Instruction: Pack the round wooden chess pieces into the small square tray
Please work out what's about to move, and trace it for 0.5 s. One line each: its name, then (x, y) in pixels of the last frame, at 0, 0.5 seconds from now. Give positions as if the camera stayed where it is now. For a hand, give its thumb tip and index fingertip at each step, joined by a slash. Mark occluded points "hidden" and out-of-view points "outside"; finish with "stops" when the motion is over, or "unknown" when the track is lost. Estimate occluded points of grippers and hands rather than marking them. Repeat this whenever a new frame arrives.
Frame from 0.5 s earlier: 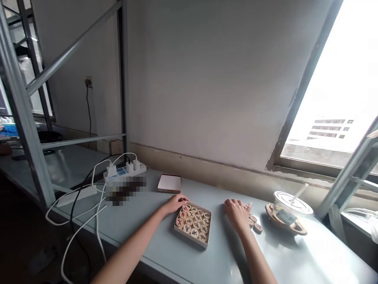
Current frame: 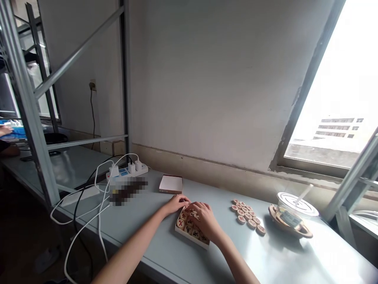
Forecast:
right hand: (192, 215)/(185, 210) (198, 205)/(194, 202)

